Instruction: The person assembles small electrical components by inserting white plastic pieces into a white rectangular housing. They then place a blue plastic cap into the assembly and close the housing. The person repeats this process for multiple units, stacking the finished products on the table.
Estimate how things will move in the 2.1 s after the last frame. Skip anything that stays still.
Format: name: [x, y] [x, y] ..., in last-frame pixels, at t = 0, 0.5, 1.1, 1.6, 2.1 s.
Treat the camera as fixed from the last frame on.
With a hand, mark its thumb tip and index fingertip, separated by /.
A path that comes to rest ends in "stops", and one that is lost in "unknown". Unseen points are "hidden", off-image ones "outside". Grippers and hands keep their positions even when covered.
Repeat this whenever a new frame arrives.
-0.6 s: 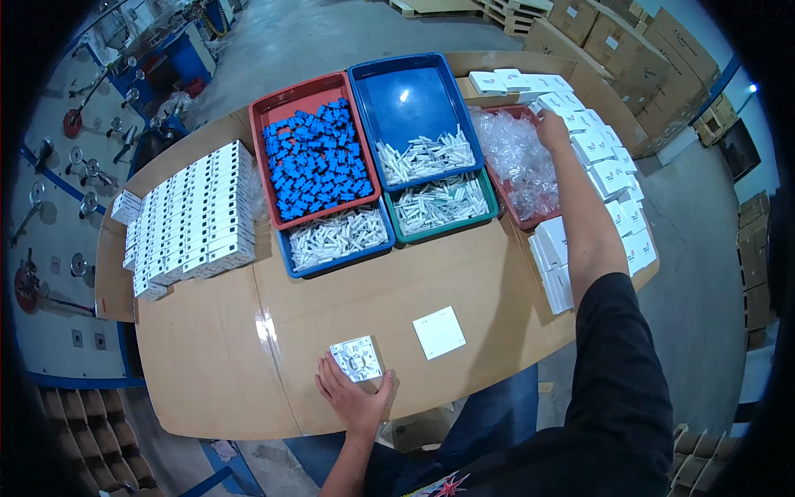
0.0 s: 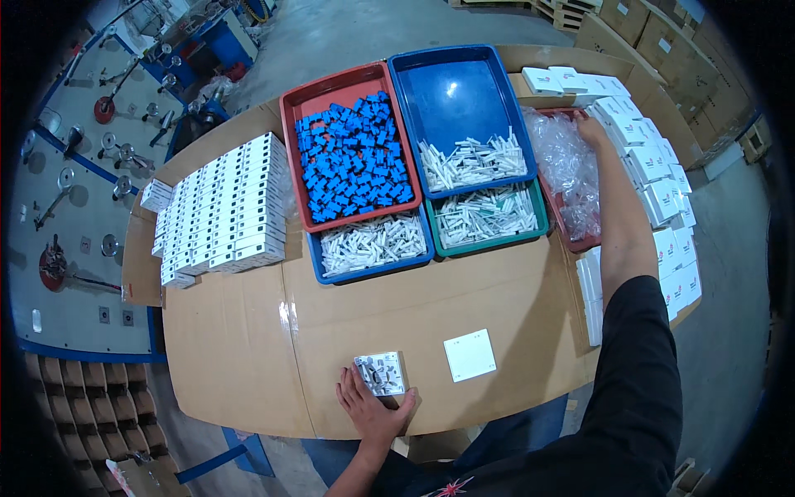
small clear plastic bag: hidden hidden [602, 108] [618, 116] [632, 160]
left hand: [410, 391]/[354, 366] [409, 392]/[354, 367] [411, 385]/[358, 360] [414, 382]/[356, 357] [392, 382]/[345, 366]
right hand: [576, 109]/[585, 121] [577, 108]/[583, 116] [600, 113]/[608, 107] [612, 113]/[624, 112] [640, 160]/[634, 148]

